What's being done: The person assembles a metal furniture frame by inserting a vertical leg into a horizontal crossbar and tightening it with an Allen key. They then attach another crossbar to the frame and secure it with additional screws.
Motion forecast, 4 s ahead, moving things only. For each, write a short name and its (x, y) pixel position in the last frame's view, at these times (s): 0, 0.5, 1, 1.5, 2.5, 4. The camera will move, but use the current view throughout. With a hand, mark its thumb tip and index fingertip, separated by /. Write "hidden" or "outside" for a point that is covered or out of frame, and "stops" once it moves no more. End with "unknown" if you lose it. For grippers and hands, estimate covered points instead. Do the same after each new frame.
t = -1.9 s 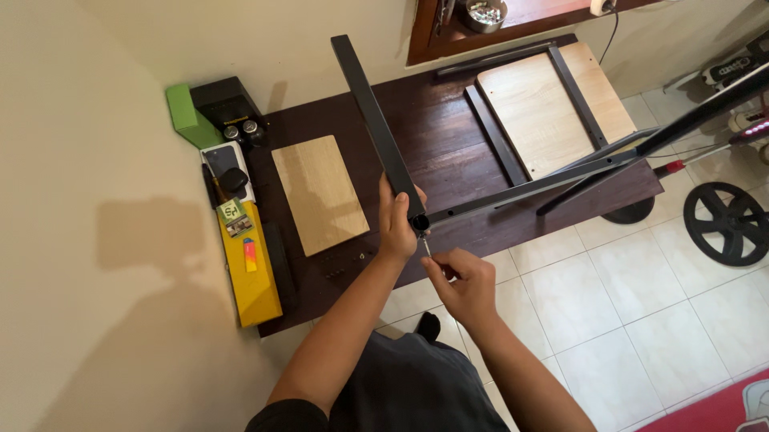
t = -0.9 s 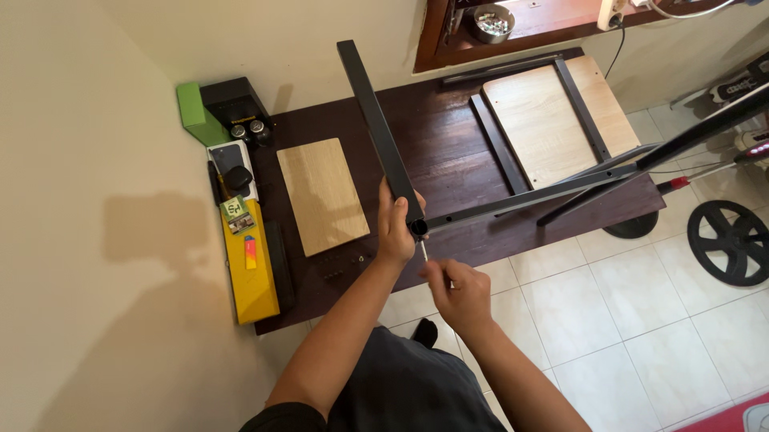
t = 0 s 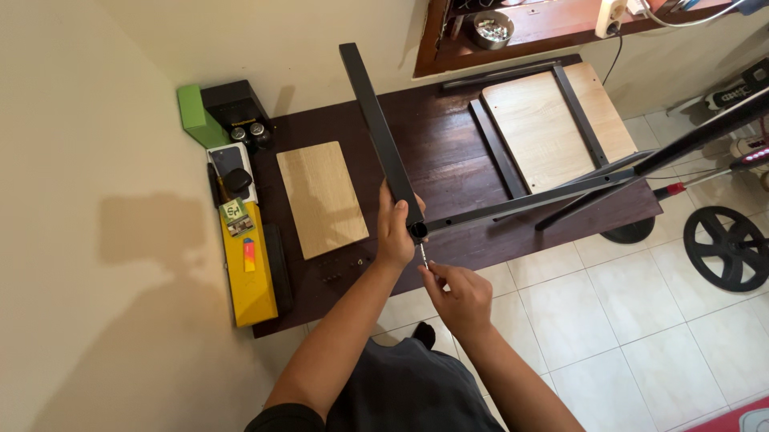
right hand: (421, 266)/(433, 265) (437, 259)/(430, 276) (419, 269)/(423, 268) (436, 258)/(429, 289) (433, 258)/(428, 278) (424, 261)/(417, 269)

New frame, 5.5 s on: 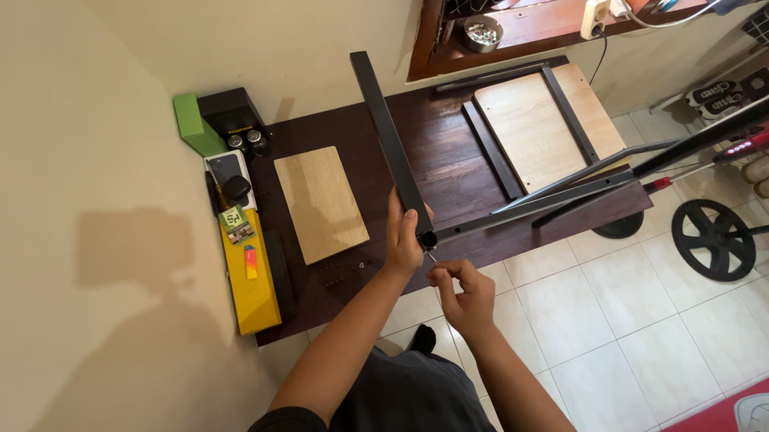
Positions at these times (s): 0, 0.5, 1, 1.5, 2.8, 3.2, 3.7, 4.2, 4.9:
right hand: (437, 269)/(438, 269) (442, 274)/(439, 271) (449, 268)/(444, 271) (431, 273)/(435, 266) (435, 273)/(454, 269) (437, 269)/(450, 273) (438, 266)/(444, 268) (454, 281)/(440, 276) (445, 264)/(449, 254)

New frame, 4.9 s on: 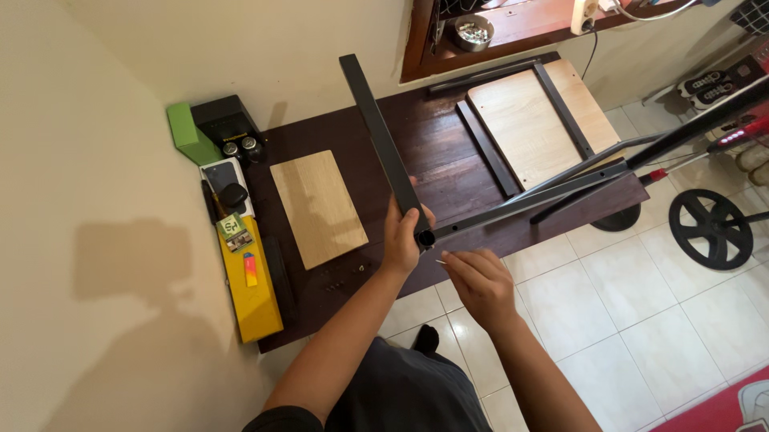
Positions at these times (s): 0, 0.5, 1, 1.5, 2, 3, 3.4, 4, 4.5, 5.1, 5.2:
left hand: (413, 209)/(417, 185) (426, 214)/(432, 223) (428, 209)/(431, 229) (427, 209)/(430, 228) (426, 212)/(431, 230) stops
right hand: (442, 264)/(446, 255) (434, 268)/(440, 260) (434, 266)/(441, 259) (437, 264)/(438, 256) (433, 263)/(446, 253) (433, 266)/(446, 267) (424, 261)/(442, 260) (435, 264)/(424, 268) (430, 265)/(441, 264) (432, 261)/(433, 278) (434, 260)/(426, 283)

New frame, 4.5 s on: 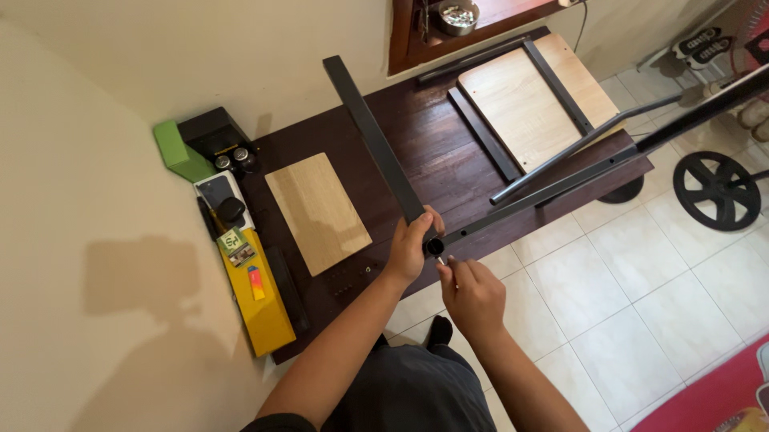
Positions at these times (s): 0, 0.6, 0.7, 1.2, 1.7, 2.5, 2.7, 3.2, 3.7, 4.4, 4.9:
black metal furniture frame: (491, 220) (490, 217) (490, 218) (492, 219) (494, 217) (530, 206) (528, 204) (528, 205) (526, 207) (527, 195) (488, 214)
silver Allen key: (442, 263) (440, 258) (440, 259) (428, 277) (439, 263) (459, 192) (454, 194) (452, 196) (454, 192) (448, 230) (443, 257)
left hand: (428, 213)/(436, 231) (425, 214)/(435, 229) (426, 215)/(435, 229) (428, 217)/(438, 230) (429, 214)/(439, 229) (393, 172)/(422, 189) (393, 169)/(418, 189) (392, 169)/(417, 189) (396, 171)/(421, 191) (406, 198)/(428, 204) (405, 200)/(427, 208)
right hand: (438, 264)/(448, 262) (440, 259)/(442, 276) (441, 259)/(435, 282) (450, 260)/(427, 283) (437, 261)/(423, 279) (453, 196)/(462, 207) (451, 197)/(460, 205) (449, 198)/(461, 207) (452, 194)/(461, 198) (478, 188)/(470, 186) (448, 264)/(448, 261)

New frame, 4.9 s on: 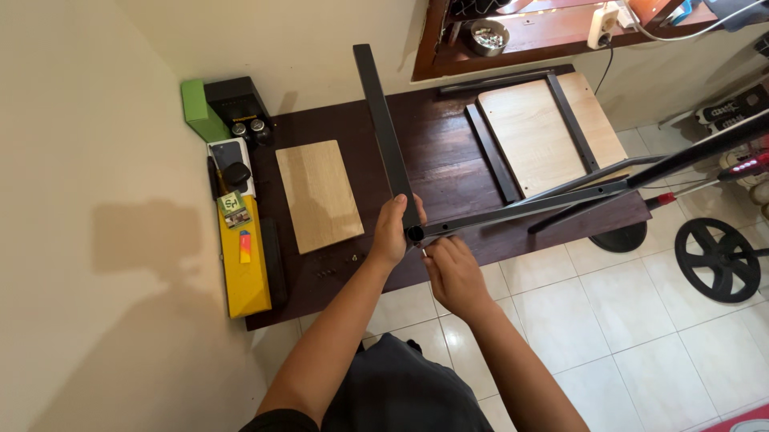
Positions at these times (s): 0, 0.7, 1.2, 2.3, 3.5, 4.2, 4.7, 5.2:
left hand: (400, 194)/(418, 206) (403, 196)/(419, 212) (401, 196)/(419, 212) (402, 196)/(419, 211) (404, 200)/(424, 219) stops
right hand: (428, 259)/(428, 256) (421, 255)/(422, 252) (422, 253)/(420, 251) (422, 252)/(421, 247) (418, 257)/(432, 254) (412, 259)/(433, 265) (412, 256)/(434, 269) (416, 249)/(423, 271)

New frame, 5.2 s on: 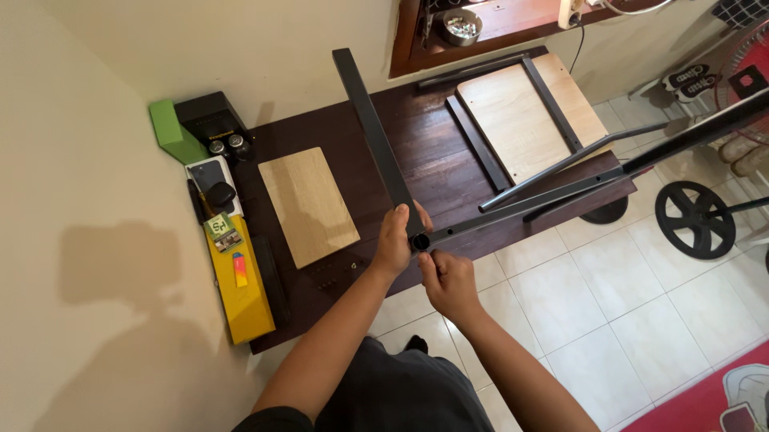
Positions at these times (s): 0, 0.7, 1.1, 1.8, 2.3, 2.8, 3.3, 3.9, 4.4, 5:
silver Allen key: (429, 254) (425, 261) (428, 262) (427, 261) (424, 260) (427, 260) (426, 261) (406, 287) hidden hidden
left hand: (401, 206)/(420, 224) (402, 209)/(421, 226) (404, 209)/(423, 229) (410, 209)/(424, 213) (399, 186)/(415, 202) (395, 188)/(415, 205) (395, 186)/(415, 207) (404, 191)/(422, 207) stops
right hand: (422, 256)/(431, 276) (421, 267)/(424, 259) (424, 269)/(429, 262) (423, 268)/(425, 269) (421, 268)/(420, 272) (422, 269)/(425, 267) (425, 269)/(422, 266) (415, 293)/(405, 283) (362, 285)/(363, 267) (359, 268)/(364, 263)

